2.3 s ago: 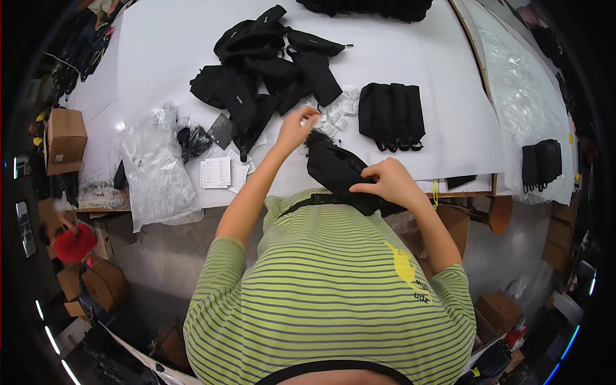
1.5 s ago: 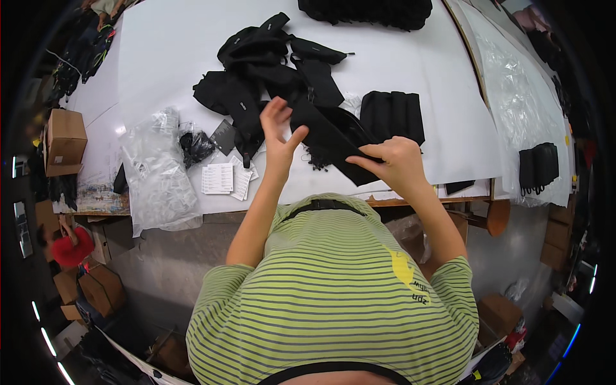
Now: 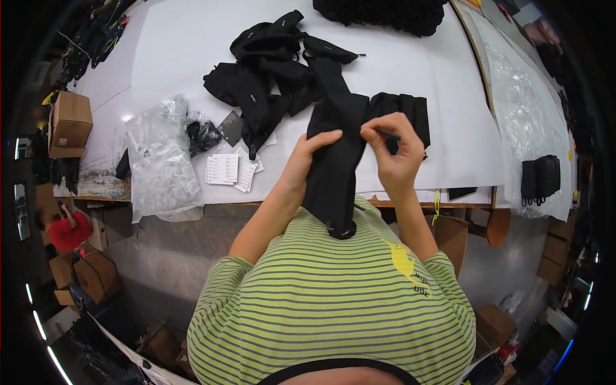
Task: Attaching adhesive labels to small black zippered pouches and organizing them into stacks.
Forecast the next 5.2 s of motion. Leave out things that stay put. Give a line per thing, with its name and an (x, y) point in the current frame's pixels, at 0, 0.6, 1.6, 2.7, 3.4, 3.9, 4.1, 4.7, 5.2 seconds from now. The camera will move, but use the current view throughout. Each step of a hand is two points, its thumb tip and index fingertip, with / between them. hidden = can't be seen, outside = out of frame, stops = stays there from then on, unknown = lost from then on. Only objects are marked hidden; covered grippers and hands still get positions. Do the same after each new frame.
black zippered pouch: (334, 159) (310, 132) (328, 181) (433, 124) stops
black and white hang tag: (221, 168) (221, 168) (221, 168) (220, 166) (217, 164) (263, 140) (303, 155) (313, 165) (321, 169)
black tag string: hidden hidden hidden (351, 156) (344, 123) (333, 130) (322, 142) (327, 148) (326, 150)
left hand: (336, 135)/(343, 134) (300, 99)/(314, 105) (301, 163)/(301, 154) (217, 170)/(209, 169) (221, 166)/(215, 164) (259, 142)/(251, 132) (300, 156)/(294, 139) (316, 167)/(318, 150) (317, 167)/(320, 153)
right hand: (364, 129)/(370, 128) (329, 190)/(331, 187) (376, 181)/(362, 161) (353, 163)/(358, 161) (349, 126)/(353, 124) (338, 130)/(335, 123) (328, 144)/(329, 131) (332, 152)/(338, 136) (331, 152)/(332, 147)

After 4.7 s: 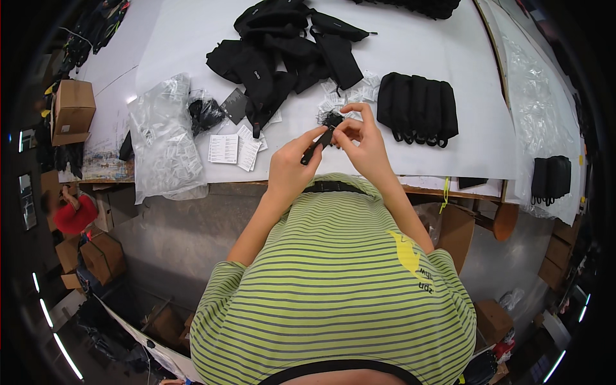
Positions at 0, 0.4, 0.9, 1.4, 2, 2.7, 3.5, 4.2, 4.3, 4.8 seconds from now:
black zippered pouch: (254, 72) (254, 72) (254, 72) (255, 75) (267, 103) (308, 155) (312, 157) (313, 151) stops
black and white hang tag: (317, 146) (325, 151) (316, 167) (313, 149) (323, 141) (325, 164) (324, 137) (317, 129) stops
black tag string: (332, 129) (331, 130) (320, 138) (328, 132) (316, 132) (312, 148) (328, 143) (324, 138) stops
left hand: (320, 148)/(323, 130) (322, 148)/(325, 133) (318, 139)/(319, 141) (266, 114)/(254, 114) (289, 132)/(282, 132) (308, 150)/(310, 146) (322, 151)/(323, 153) (318, 143)/(319, 144) stops
right hand: (337, 133)/(344, 116) (337, 133)/(338, 127) (323, 142)/(323, 145) (330, 132)/(328, 138) (318, 136)/(319, 137) (318, 154)/(317, 150) (333, 137)/(333, 140) stops

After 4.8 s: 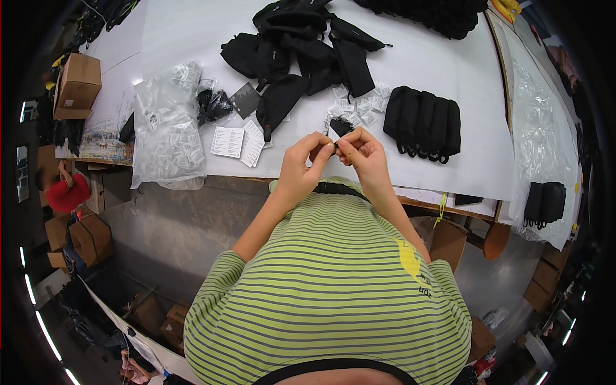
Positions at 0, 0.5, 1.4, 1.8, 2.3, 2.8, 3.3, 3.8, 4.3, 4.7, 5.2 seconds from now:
black zippered pouch: (325, 153) (325, 152) (339, 136) (340, 133) (323, 141) (286, 161) (289, 174) (297, 175) (330, 170) (346, 153) (348, 153)
black and white hang tag: (333, 135) (335, 135) (353, 156) (379, 145) (365, 152) (402, 123) (390, 134) (387, 123) hidden hidden hidden
black tag string: (335, 143) (336, 147) (366, 147) (389, 146) (380, 140) (372, 135) (361, 152) (367, 150) hidden hidden hidden
left hand: (330, 147)/(327, 150) (331, 151)/(326, 152) (332, 143)/(329, 134) (327, 143)/(325, 136) (308, 152)/(306, 146) (280, 159)/(281, 152) (286, 178)/(284, 166) (293, 179)/(292, 164) (325, 173)/(328, 164) (336, 107)/(330, 105) (331, 116)/(327, 112)
right hand: (341, 141)/(343, 145) (340, 146)/(345, 148) (371, 146)/(373, 151) (391, 148)/(394, 152) (355, 153)/(362, 123) (406, 127)/(398, 129) (390, 134)/(378, 130) (401, 119)/(390, 126) (337, 158)/(346, 157) (351, 176)/(363, 173) (357, 177)/(367, 174)

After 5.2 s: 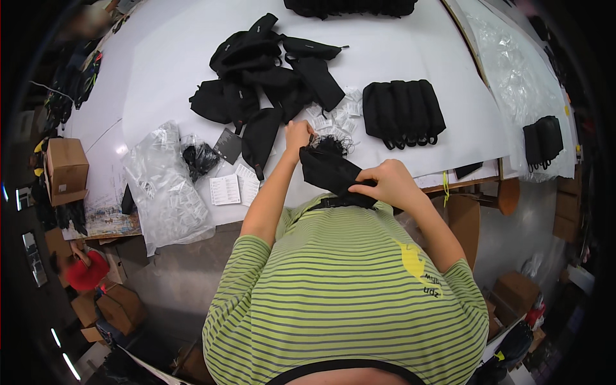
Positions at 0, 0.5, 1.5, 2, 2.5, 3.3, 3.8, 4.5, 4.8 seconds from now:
black zippered pouch: (337, 176) (337, 193) (295, 153) (288, 154) (285, 159) (346, 160) (395, 168) (438, 107) (439, 109)
left hand: (314, 134)/(310, 131) (316, 139)/(308, 133) (270, 158)/(259, 133) (279, 149)/(278, 134) (282, 144)/(287, 137) (314, 159)/(298, 130) (322, 158)/(328, 157) (239, 192)/(230, 189) (233, 187)/(227, 185)
right hand: (354, 190)/(363, 183) (355, 212)/(363, 203) (327, 177)/(337, 168) (330, 150)/(318, 164) (311, 159)/(314, 153) (373, 162)/(368, 143) (422, 166)/(413, 151) (437, 124)/(439, 114) (358, 143)/(359, 141)

